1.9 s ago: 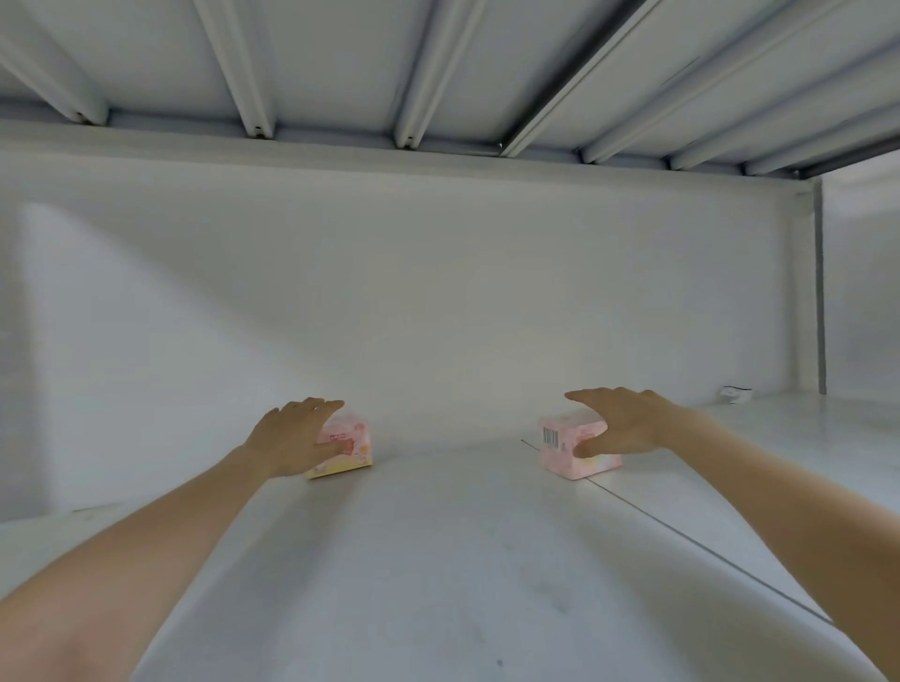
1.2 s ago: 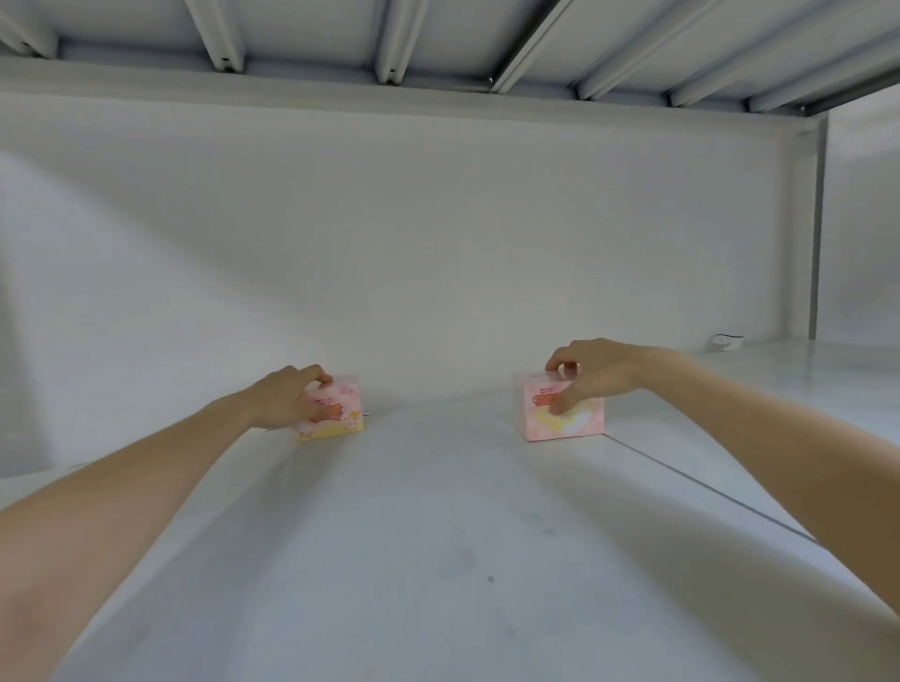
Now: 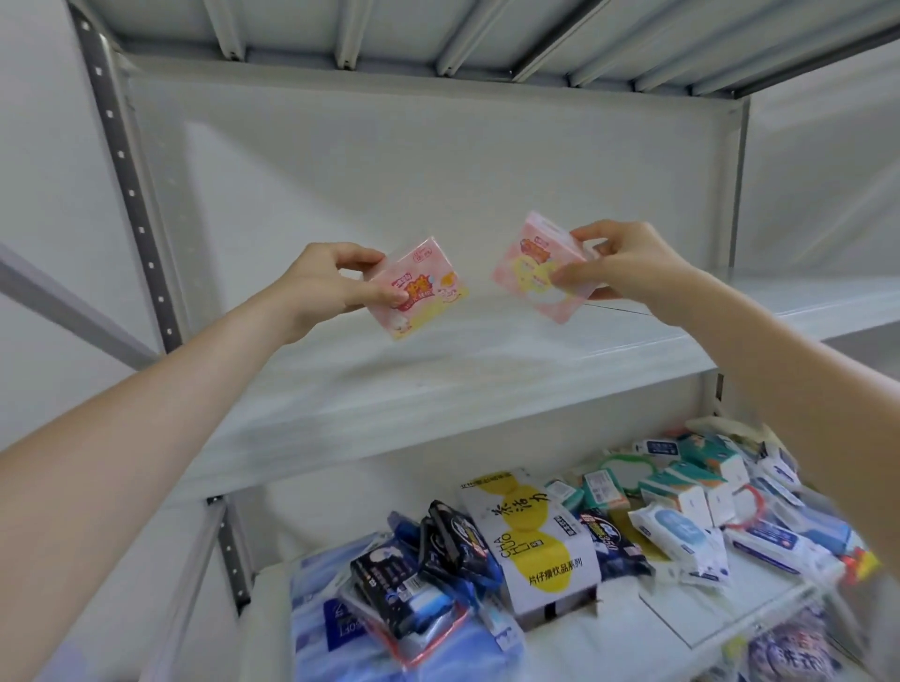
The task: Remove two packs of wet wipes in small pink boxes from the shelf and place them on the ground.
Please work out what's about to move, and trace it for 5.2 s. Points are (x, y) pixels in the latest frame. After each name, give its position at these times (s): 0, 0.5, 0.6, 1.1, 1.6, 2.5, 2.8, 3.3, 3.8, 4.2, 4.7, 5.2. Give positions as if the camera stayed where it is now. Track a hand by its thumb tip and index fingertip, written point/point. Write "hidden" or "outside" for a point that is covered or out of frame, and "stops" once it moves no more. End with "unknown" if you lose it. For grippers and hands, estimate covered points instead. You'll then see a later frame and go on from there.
small pink box of wipes: (416, 287) (463, 320) (490, 346) (693, 556) outside outside outside outside outside outside outside outside
small pink box of wipes: (546, 267) (614, 294) (644, 309) (875, 473) outside outside outside outside outside outside outside outside
left hand: (403, 297)/(393, 264) (458, 341)/(423, 282) (486, 371)/(444, 306) (751, 625)/(583, 475) outside outside outside outside outside outside outside outside
right hand: (551, 278)/(563, 243) (630, 310)/(620, 260) (666, 326)/(646, 272) outside/(859, 403) outside outside outside outside outside outside outside outside

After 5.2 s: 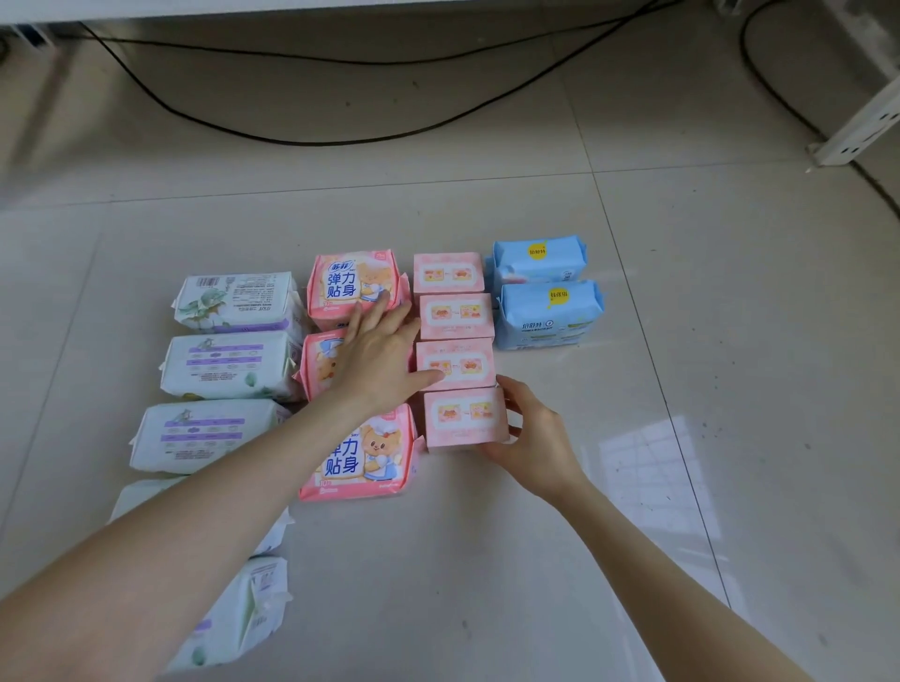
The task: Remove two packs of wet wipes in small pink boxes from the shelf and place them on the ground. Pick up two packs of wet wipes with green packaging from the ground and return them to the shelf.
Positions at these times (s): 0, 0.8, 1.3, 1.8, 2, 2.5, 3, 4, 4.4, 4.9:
green wet wipes pack: (236, 302) (236, 302) (236, 302) (236, 302) (236, 302) (236, 302) (236, 302) (203, 275) (9, 172) hidden
green wet wipes pack: (228, 366) (228, 366) (228, 366) (228, 366) (228, 366) (228, 366) (228, 366) (217, 343) (69, 292) hidden
left hand: (442, 365)/(423, 303) (421, 387)/(411, 327) (318, 465)/(330, 346) outside outside outside (137, 320)/(157, 257) (156, 289)/(175, 248) outside unknown
right hand: (474, 435)/(491, 378) (508, 463)/(513, 378) (521, 501)/(513, 361) (8, 441)/(127, 174) outside outside/(81, 215) (211, 386)/(257, 322) (243, 373)/(254, 318) (78, 330)/(126, 248) unknown

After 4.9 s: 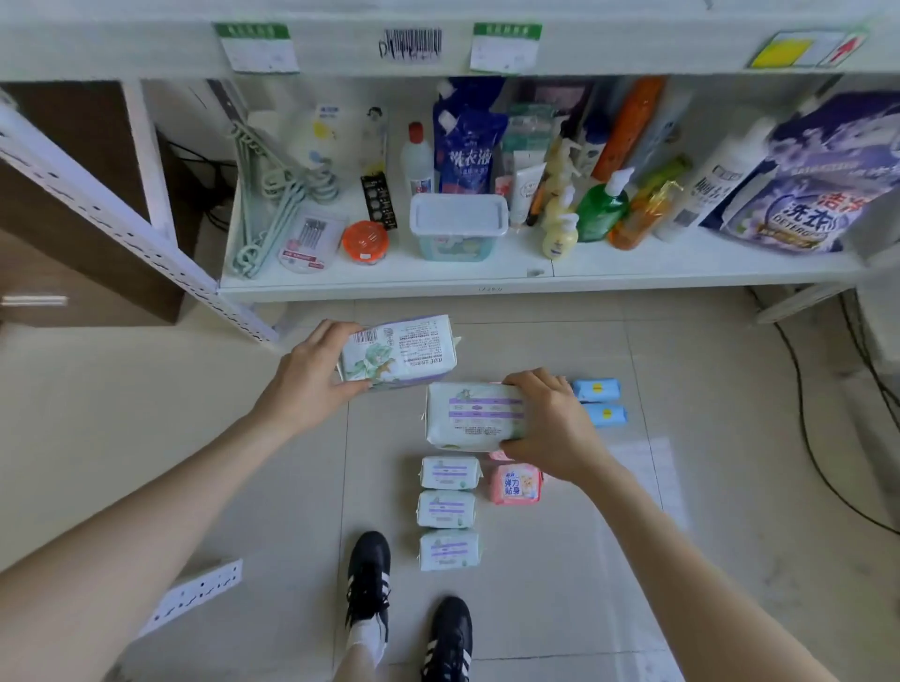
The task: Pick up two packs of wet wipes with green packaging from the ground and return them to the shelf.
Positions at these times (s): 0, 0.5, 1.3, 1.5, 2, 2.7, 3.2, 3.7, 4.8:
green wet wipes pack: (398, 352) (219, 129) hidden hidden hidden hidden hidden hidden hidden
green wet wipes pack: (478, 416) (547, 339) hidden hidden hidden hidden hidden hidden hidden
left hand: (367, 382)/(360, 332) (166, 253)/(91, 72) unknown
right hand: (508, 444)/(505, 384) (612, 431)/(617, 242) unknown

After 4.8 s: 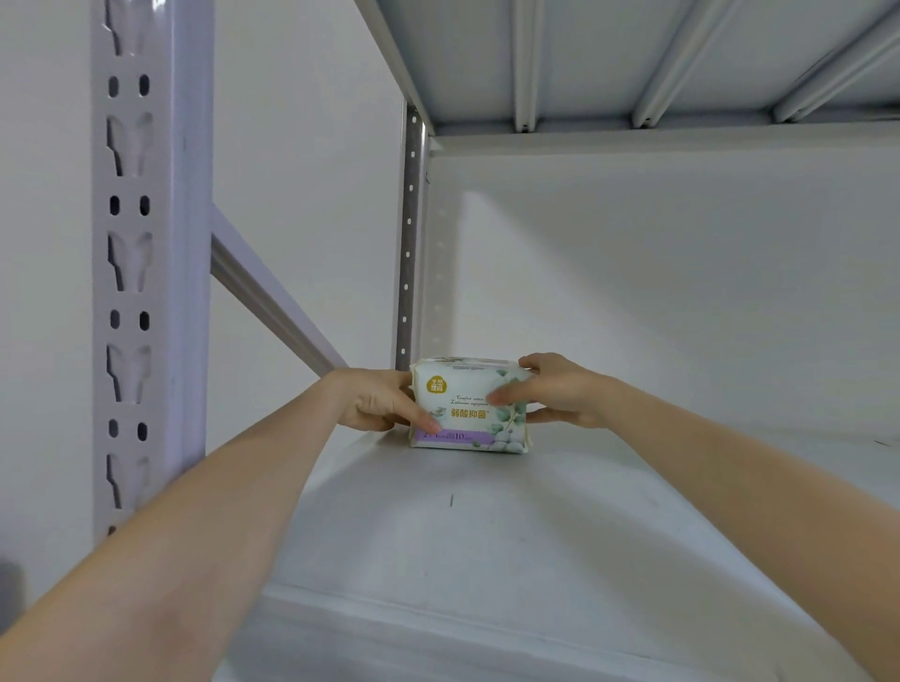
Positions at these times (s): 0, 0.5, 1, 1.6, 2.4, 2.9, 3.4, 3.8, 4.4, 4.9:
left hand: (435, 437)/(453, 404) (428, 436)/(440, 402) (404, 424)/(388, 387) (365, 630)/(376, 502) unknown
right hand: (488, 403)/(501, 383) (483, 403)/(503, 378) (502, 412)/(535, 352) (527, 658)/(576, 547) unknown

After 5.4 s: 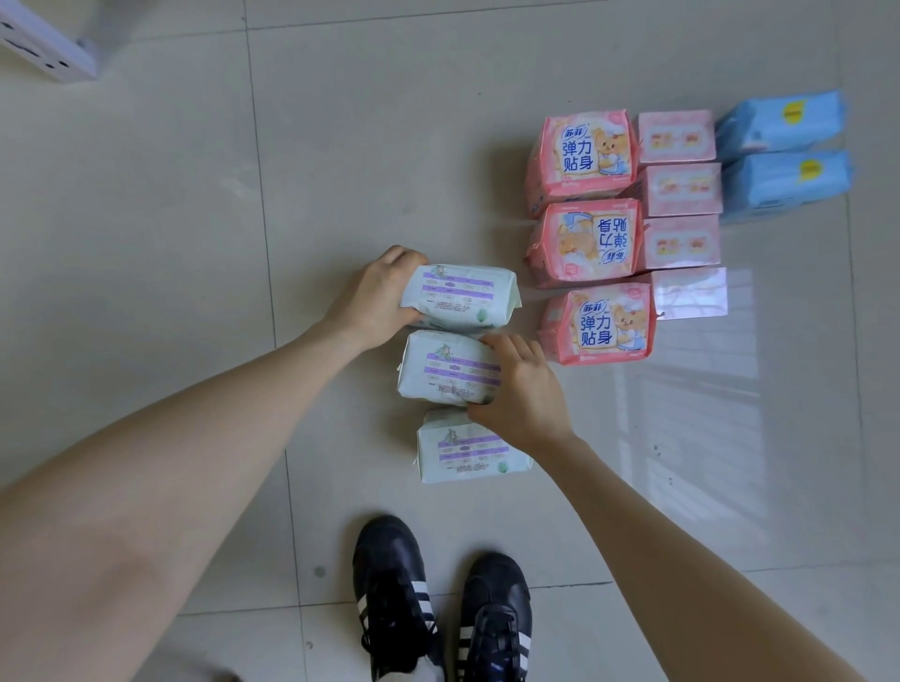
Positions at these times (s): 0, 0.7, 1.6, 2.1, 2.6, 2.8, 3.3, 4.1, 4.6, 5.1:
green wet wipes pack: (458, 295) (351, 199) hidden hidden hidden hidden hidden hidden hidden hidden
green wet wipes pack: (453, 368) (480, 386) hidden hidden hidden hidden hidden hidden hidden hidden
left hand: (420, 317)/(422, 270) (311, 287)/(287, 190) unknown
right hand: (473, 404)/(485, 344) (522, 455)/(542, 338) unknown

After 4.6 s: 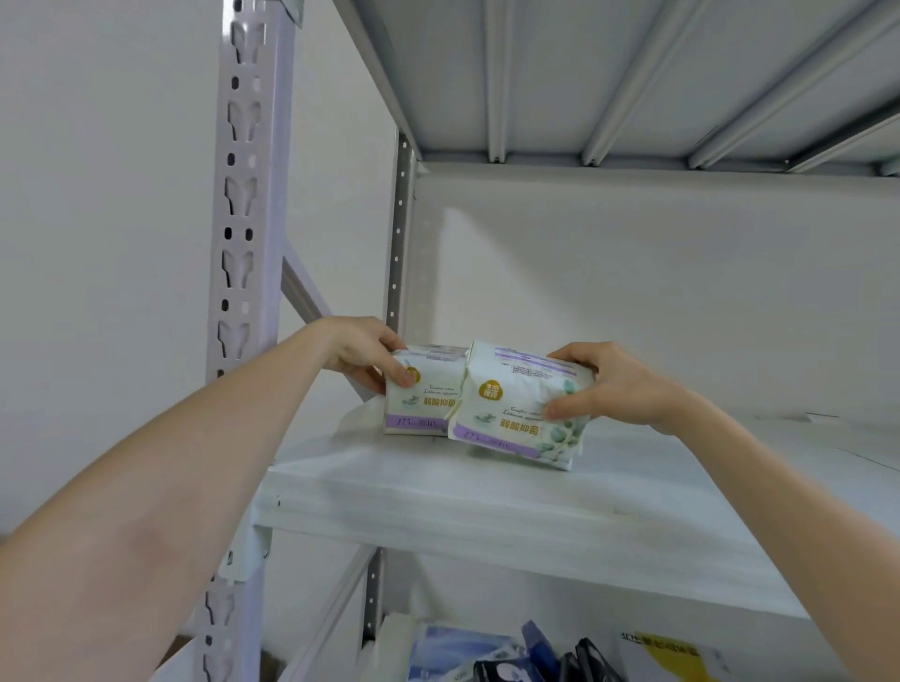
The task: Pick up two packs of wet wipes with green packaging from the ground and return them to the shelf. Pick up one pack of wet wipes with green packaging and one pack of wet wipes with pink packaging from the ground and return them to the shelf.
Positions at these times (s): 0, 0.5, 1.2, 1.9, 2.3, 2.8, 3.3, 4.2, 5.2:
green wet wipes pack: (520, 405) (505, 415) (438, 403) (433, 403) (430, 411) (430, 411) (430, 411) hidden hidden
left hand: (411, 388)/(411, 372) (404, 379)/(393, 352) (397, 420)/(400, 398) (395, 415)/(392, 394) (367, 444)/(360, 409) outside outside unknown
right hand: (544, 416)/(541, 373) (523, 407)/(529, 370) (451, 395)/(484, 370) (457, 385)/(493, 367) (497, 416)/(516, 379) outside outside unknown

